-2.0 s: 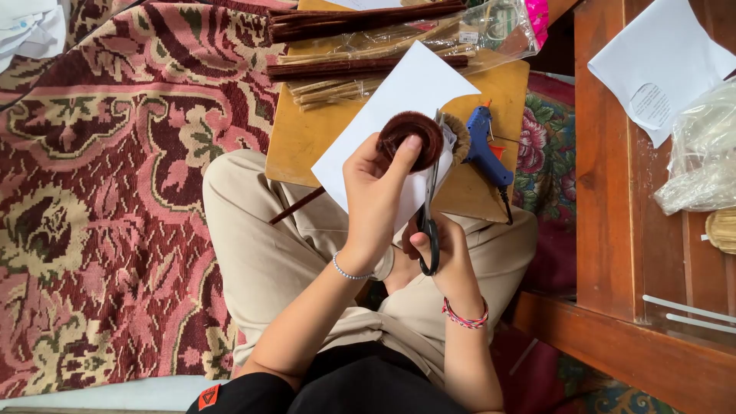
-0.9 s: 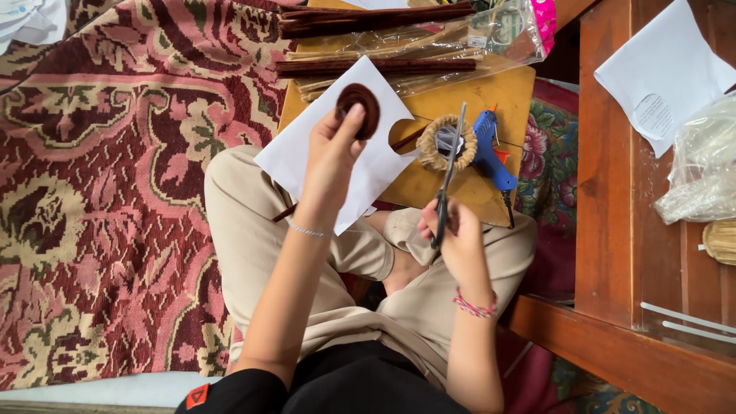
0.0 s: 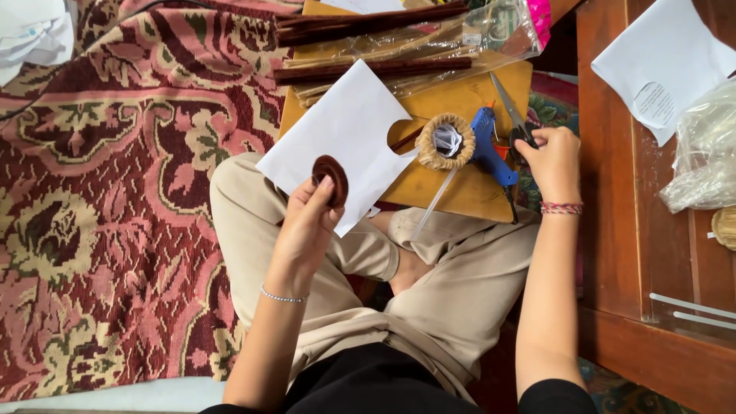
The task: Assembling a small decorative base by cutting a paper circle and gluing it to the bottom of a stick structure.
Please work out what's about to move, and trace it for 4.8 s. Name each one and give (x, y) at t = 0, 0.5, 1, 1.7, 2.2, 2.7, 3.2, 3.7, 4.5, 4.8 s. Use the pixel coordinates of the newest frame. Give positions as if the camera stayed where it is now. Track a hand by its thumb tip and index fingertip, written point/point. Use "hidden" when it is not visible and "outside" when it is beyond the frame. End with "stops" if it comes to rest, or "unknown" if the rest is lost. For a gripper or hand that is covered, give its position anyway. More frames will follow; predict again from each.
dark brown pipe-cleaner coil: (330, 181) (336, 191) (317, 233) (387, 234) (617, 295) (379, 227) (326, 234) (401, 228) (408, 199) (411, 203)
black-handled scissors: (517, 120) (530, 134) stops
white paper sheet with a round notch: (337, 144) (337, 144) (337, 144) (337, 144) (337, 144) (337, 144) (438, 121) (500, 121) outside (698, 65)
small curved white paper scrap: (373, 212) (373, 212) (363, 217) (510, 225) (678, 235) (677, 243) stops
left hand: (329, 176)/(332, 189) (339, 187)/(342, 196) (321, 231)/(328, 231) (387, 237)/(399, 238) (630, 296)/(619, 304) (385, 224)/(384, 224) (336, 231)/(338, 226) (412, 229)/(409, 229) (408, 202)/(413, 197) (412, 205)/(415, 199)
right hand: (520, 145)/(535, 135) (520, 142)/(524, 140) (369, 222)/(367, 215) (459, 285)/(460, 283) (663, 250)/(709, 236) (437, 251)/(444, 225) (473, 179)/(489, 163) (536, 177)/(539, 164) outside (683, 130)/(689, 89)

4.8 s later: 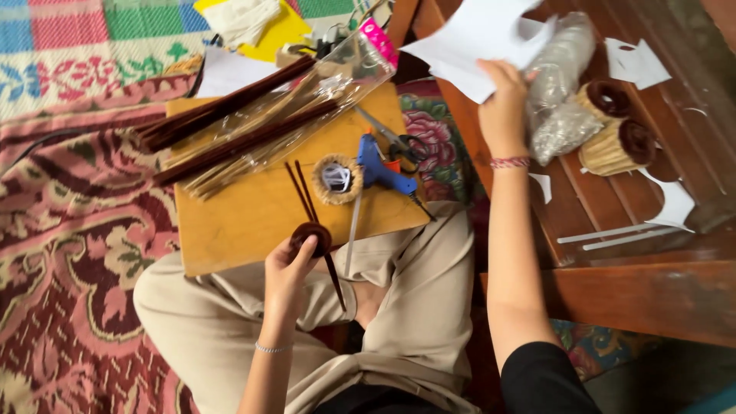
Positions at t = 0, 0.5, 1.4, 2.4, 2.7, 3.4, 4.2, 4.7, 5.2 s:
dark brown pipe-cleaner coil: (311, 240) (305, 240) (235, 256) (319, 253) (310, 240) (291, 229) (276, 224) stops
black-handled scissors: (391, 138) (391, 138) (391, 138) (391, 138) (391, 138) (391, 138) (391, 138) (393, 134) (399, 204)
small white paper circle: hidden hidden hidden (330, 243) (319, 242) (339, 215) (311, 227) (299, 224) (284, 231)
loose dark brown pipe cleaners: (314, 219) (314, 219) (329, 82) hidden hidden hidden hidden hidden hidden
left hand: (310, 242)/(315, 234) (306, 238)/(306, 235) (230, 261)/(239, 254) (285, 251)/(219, 220) (313, 248)/(303, 235) (279, 230)/(276, 228) (305, 230)/(306, 230) (296, 230)/(298, 229) (284, 234)/(286, 237)
right hand: (492, 92)/(478, 62) (368, 248)/(374, 249) (303, 100)/(303, 103) (334, 230)/(329, 227) (324, 231)/(321, 225) (345, 214)/(347, 210) (410, 158)/(407, 151) (406, 154)/(415, 145) (384, 250)/(387, 233)

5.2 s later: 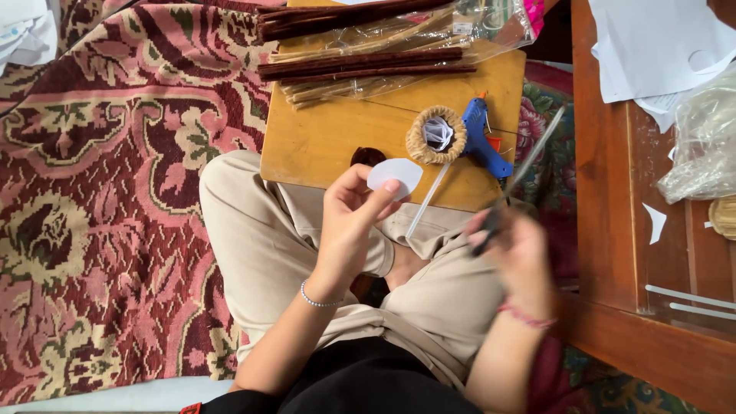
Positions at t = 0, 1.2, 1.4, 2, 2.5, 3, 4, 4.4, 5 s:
black-handled scissors: (506, 195) (418, 230) (417, 230) (406, 227) (408, 227) (408, 232) (413, 237) (413, 220) (435, 208)
small white paper circle: (394, 177) (404, 195) (404, 196) (394, 191) (391, 193) (386, 194) (385, 195) (386, 176) (396, 162)
left hand: (396, 180)/(392, 183) (415, 202)/(411, 195) (415, 202)/(411, 198) (414, 190)/(409, 187) (410, 194)/(405, 189) (405, 197)/(399, 193) (401, 204)/(397, 200) (399, 189)/(393, 183) (392, 161)/(391, 157)
right hand: (468, 235)/(476, 219) (402, 294)/(397, 259) (398, 291)/(396, 259) (393, 278)/(393, 260) (394, 270)/(397, 259) (398, 271)/(410, 265) (403, 275)/(421, 273) (406, 247)/(416, 256) (432, 239)/(418, 227)

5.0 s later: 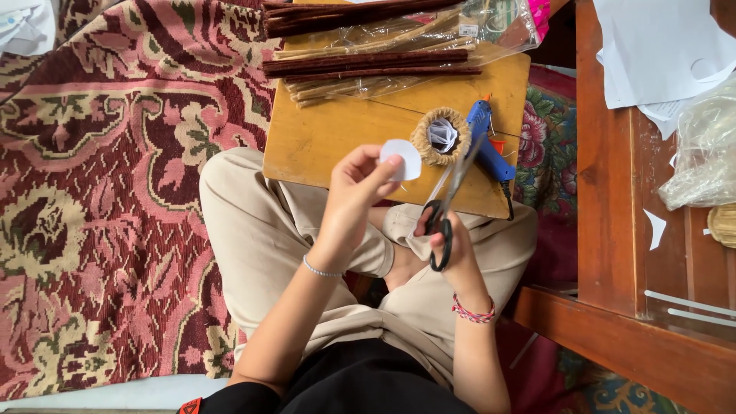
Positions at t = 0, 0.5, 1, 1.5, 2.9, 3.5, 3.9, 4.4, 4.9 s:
black-handled scissors: (446, 202) (423, 215) (425, 215) (428, 219) (422, 222) (422, 221) (424, 224) (427, 228) (525, 133)
small white paper circle: (400, 160) (406, 177) (407, 183) (399, 180) (409, 189) (406, 184) (400, 181) (388, 177) (355, 141)
left hand: (397, 158)/(395, 154) (422, 182)/(412, 173) (425, 183)/(418, 178) (413, 182)/(409, 177) (421, 186)/(407, 182) (421, 185)/(404, 177) (418, 185)/(400, 173) (406, 182)/(396, 166) (348, 142)/(355, 128)
right hand: (435, 237)/(420, 226) (412, 256)/(404, 239) (411, 253)/(406, 245) (412, 252)/(423, 254) (410, 260)/(401, 248) (403, 254)/(406, 254) (405, 260)/(411, 260) (414, 254)/(423, 260) (531, 163)/(539, 155)

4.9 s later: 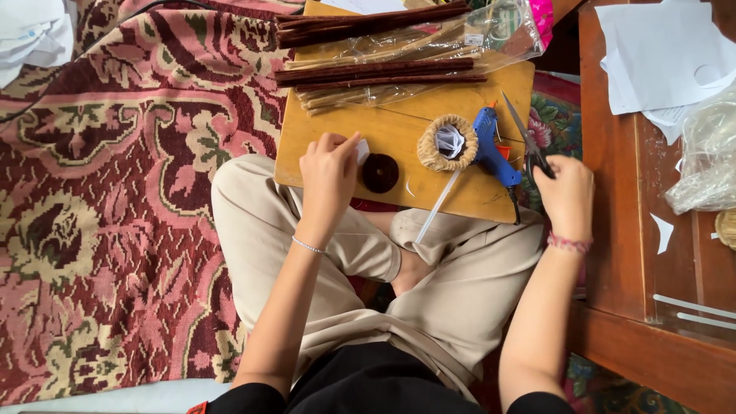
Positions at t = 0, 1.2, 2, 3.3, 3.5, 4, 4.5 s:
dark brown pipe-cleaner coil: (379, 173) (467, 172) (477, 179) (442, 168) stops
black-handled scissors: (529, 140) (504, 125) stops
tan pipe-cleaner pot stuffed with paper: (447, 143) (447, 143) (447, 143) (435, 173) stops
left hand: (354, 152)/(361, 138) (439, 182)/(456, 182) (434, 172)/(432, 136) (430, 201)/(426, 142) (430, 201)/(432, 144) stops
right hand: (535, 170)/(544, 162) (499, 182)/(457, 160) (475, 199)/(490, 189) (455, 192)/(450, 171) (416, 221)/(422, 180) (415, 232)/(421, 179) (406, 240)/(425, 163)

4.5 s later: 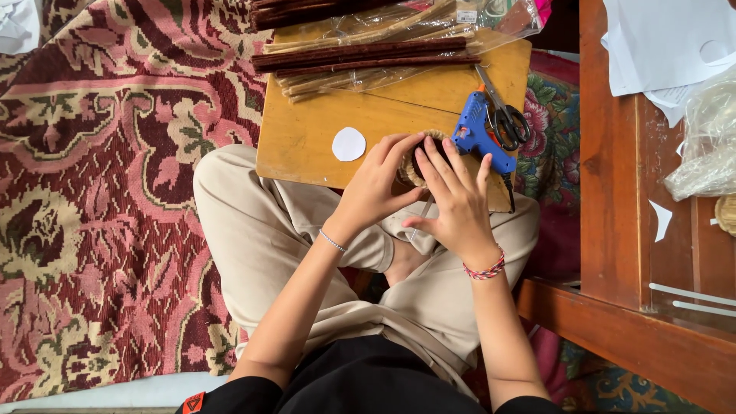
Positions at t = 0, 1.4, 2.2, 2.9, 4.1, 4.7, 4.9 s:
dark brown pipe-cleaner coil: (425, 160) (429, 169) (434, 169) (486, 181) (416, 192) (421, 203) (420, 205)
small white paper circle: (348, 144) (348, 144) (348, 144) (348, 144) hidden (421, 202) (422, 205)
left hand: (421, 191)/(421, 135) (414, 192)/(418, 136) (414, 192)/(420, 138) (354, 152)/(331, 122) (409, 188)/(405, 159) (408, 197)/(406, 166) (409, 198)/(407, 167)
right hand: (397, 232)/(416, 151) (477, 212)/(500, 151) (415, 188)/(433, 176) (509, 190)/(495, 185) (422, 204)/(411, 193) (436, 200)/(435, 186) (428, 205)/(429, 192)

